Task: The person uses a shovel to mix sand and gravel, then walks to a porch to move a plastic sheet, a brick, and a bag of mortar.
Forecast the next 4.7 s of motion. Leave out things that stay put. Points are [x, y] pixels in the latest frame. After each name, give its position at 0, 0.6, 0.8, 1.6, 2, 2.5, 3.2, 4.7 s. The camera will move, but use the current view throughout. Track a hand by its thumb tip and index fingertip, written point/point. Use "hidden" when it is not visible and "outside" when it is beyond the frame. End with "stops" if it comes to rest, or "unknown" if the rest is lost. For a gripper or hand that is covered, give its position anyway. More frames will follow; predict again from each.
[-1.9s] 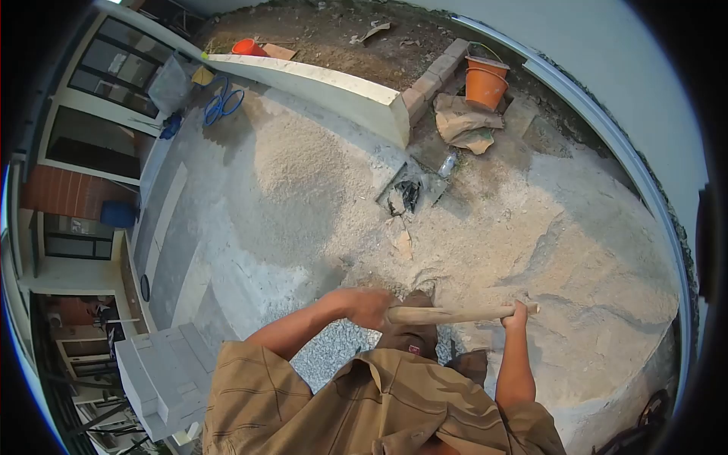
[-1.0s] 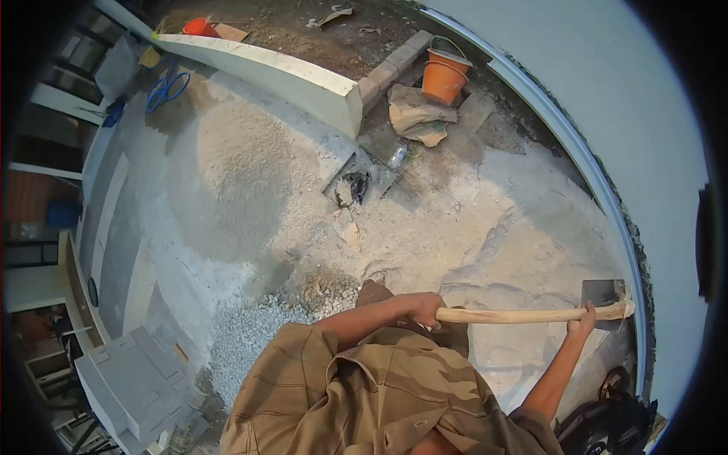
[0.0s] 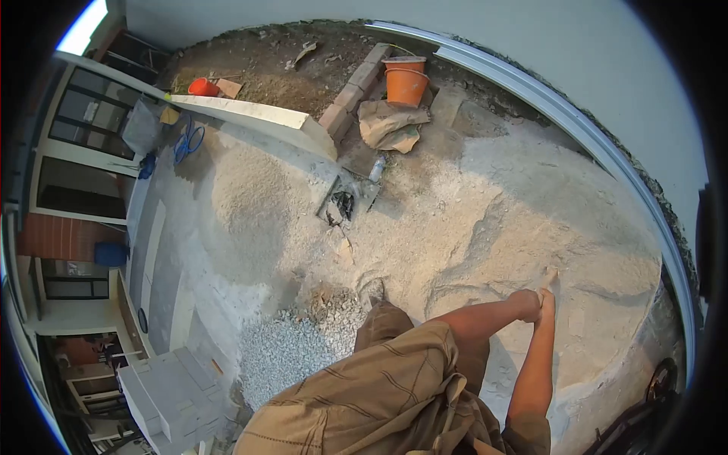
wooden-handled hoe: [548, 282] [211, 256] [161, 246] [616, 274] [502, 289] [459, 295] [201, 232] [596, 352]
left hand: [528, 315]/[523, 309] [136, 257]/[138, 256] [101, 255]/[101, 248] [515, 288]/[516, 273] [464, 323]/[457, 316] [406, 308]/[404, 305] [112, 230]/[111, 225] [564, 371]/[559, 367]
right hand: [536, 286]/[529, 288] [279, 251]/[275, 252] [218, 233]/[214, 236] [651, 253]/[662, 270] [484, 291]/[480, 296] [482, 286]/[479, 286] [250, 224]/[255, 230] [575, 350]/[577, 355]

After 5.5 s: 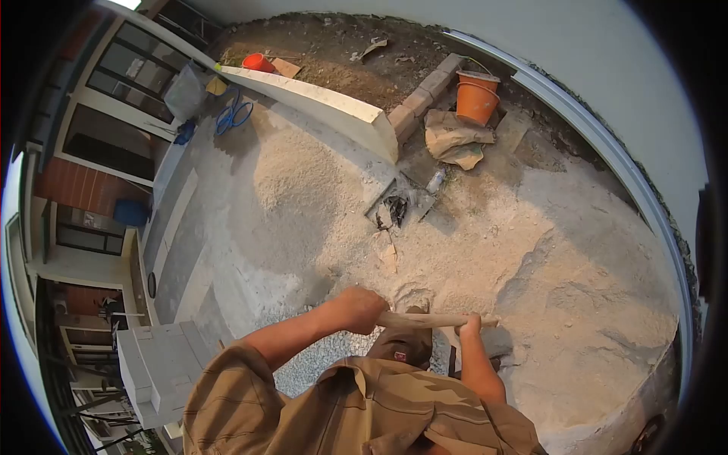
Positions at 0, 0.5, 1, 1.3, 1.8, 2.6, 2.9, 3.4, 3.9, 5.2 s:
wooden-handled hoe: [438, 321] [321, 264] [614, 199] [551, 270] [509, 332] [224, 216] [418, 213] [527, 310] [500, 357] [568, 145]
left hand: [367, 321]/[373, 318] [219, 277]/[220, 271] [548, 285]/[536, 277] [525, 334]/[513, 334] [504, 364]/[492, 367] [133, 225]/[133, 217] [339, 296]/[338, 288] [505, 362]/[494, 363] [473, 379]/[465, 378] [571, 223]/[562, 227]
right hand: [474, 312]/[470, 315] [367, 248]/[369, 251] [592, 206]/[619, 201] [529, 295]/[545, 283] [506, 324]/[503, 326] [285, 204]/[287, 208] [446, 161]/[456, 160] [509, 333]/[527, 322] [505, 343]/[501, 343] [560, 173]/[573, 154]

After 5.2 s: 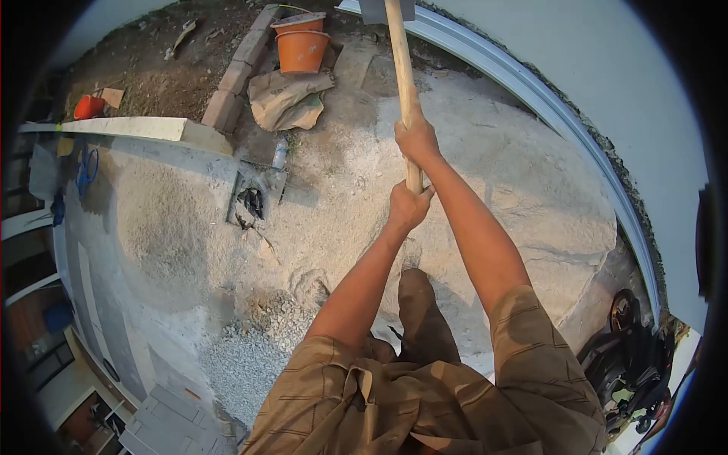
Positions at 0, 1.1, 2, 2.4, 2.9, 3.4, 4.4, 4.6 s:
wooden-handled hoe: [406, 85] [302, 294] [421, 210] [562, 204] [503, 248] [276, 302] [550, 284] [622, 250]
left hand: [433, 192]/[422, 198] [208, 376]/[213, 367] [302, 328]/[300, 316] [486, 275]/[475, 268] [490, 298]/[483, 298] [180, 363]/[184, 352] [424, 346]/[419, 330] [526, 313]/[518, 302]
right hand: [400, 129]/[418, 94] [366, 223]/[369, 226] [427, 167]/[463, 156] [513, 233]/[544, 233] [488, 253]/[486, 255] [348, 250]/[346, 250] [591, 249]/[616, 237] [576, 262]/[609, 265]

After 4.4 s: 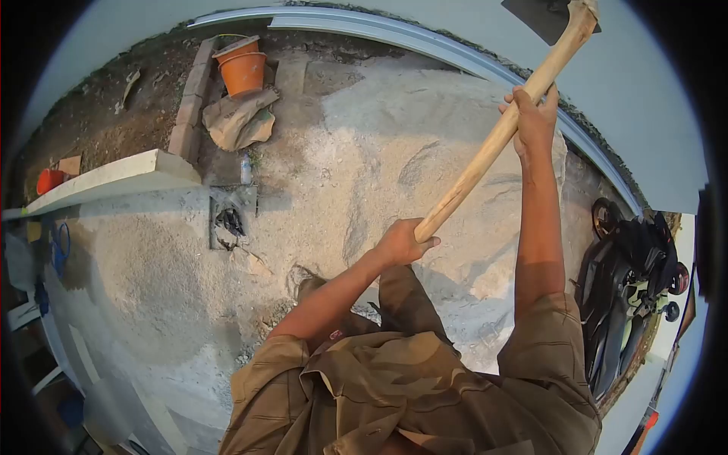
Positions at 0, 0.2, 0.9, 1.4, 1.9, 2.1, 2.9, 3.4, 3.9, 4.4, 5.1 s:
wooden-handled hoe: [503, 132] [557, 117] [488, 201] [224, 326] [201, 344] [282, 300] [247, 318] [182, 357] [140, 395] [126, 408] [99, 399]
left hand: [435, 241]/[425, 234] [507, 198]/[496, 195] [487, 236]/[481, 239] [151, 401]/[151, 392] [185, 413]/[180, 409] [246, 378]/[241, 371] [207, 362]/[205, 355] [172, 411]/[168, 404] [149, 443]/[147, 441] [132, 442]/[132, 439] [93, 413]/[93, 410]
right hand: [512, 90]/[529, 84] [525, 139]/[552, 131] [478, 206]/[478, 209] [276, 268]/[273, 268] [220, 272]/[226, 273] [315, 225]/[321, 225] [293, 233]/[298, 234] [198, 297]/[203, 295] [138, 354]/[144, 349] [124, 379]/[129, 375] [102, 386]/[104, 386]

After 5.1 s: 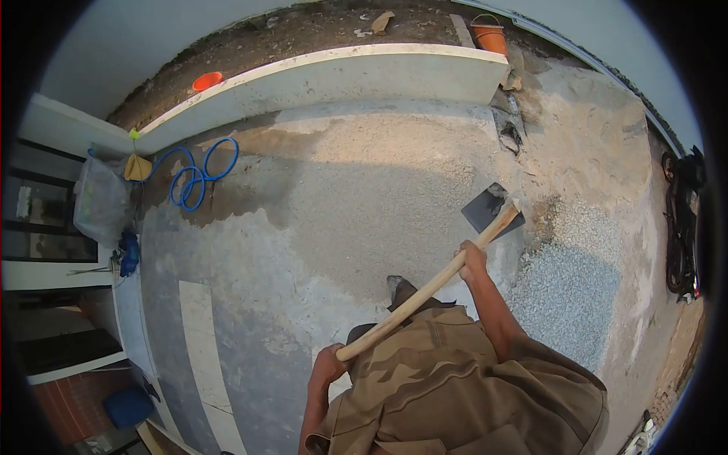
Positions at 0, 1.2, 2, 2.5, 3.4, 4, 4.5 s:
wooden-handled hoe: [438, 281] [404, 236] [347, 355] [327, 332] hidden hidden hidden
left hand: [355, 356]/[349, 349] [278, 274]/[289, 271] [204, 281]/[207, 279] [174, 268]/[177, 269] [152, 299]/[157, 302] [120, 278]/[122, 278] [109, 259]/[110, 259]
right hand: [463, 242]/[467, 242] [341, 241]/[345, 244] [335, 362]/[335, 365] [332, 360]/[339, 360] [198, 252]/[200, 252] [121, 197]/[123, 196] [127, 196]/[129, 197]

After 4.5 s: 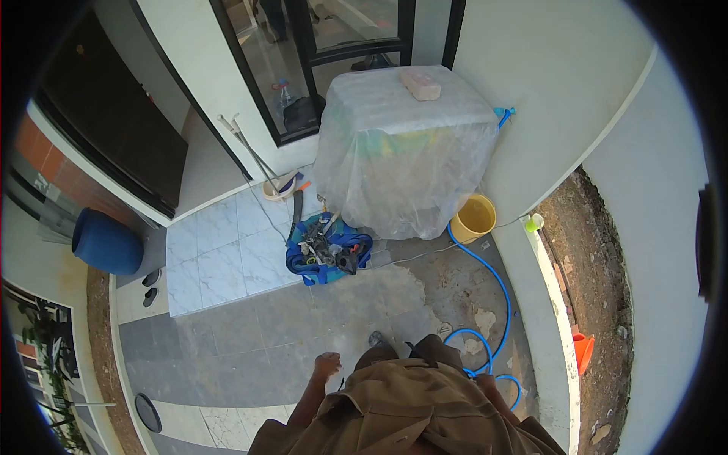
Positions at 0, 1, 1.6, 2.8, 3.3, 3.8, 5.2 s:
pale pink brick: [420, 84] [413, 85] [325, 194] [317, 220] stops
left hand: [338, 359]/[340, 360] [329, 291]/[333, 295] [270, 281]/[274, 286] [261, 283]/[264, 286] [214, 332]/[207, 331] [296, 162]/[297, 167] [318, 311]/[321, 313]
right hand: [473, 380]/[472, 381] [412, 86]/[424, 77] [333, 190]/[340, 187] [341, 178]/[346, 177] [343, 194]/[347, 194] [394, 335]/[397, 338] [440, 214]/[440, 216]

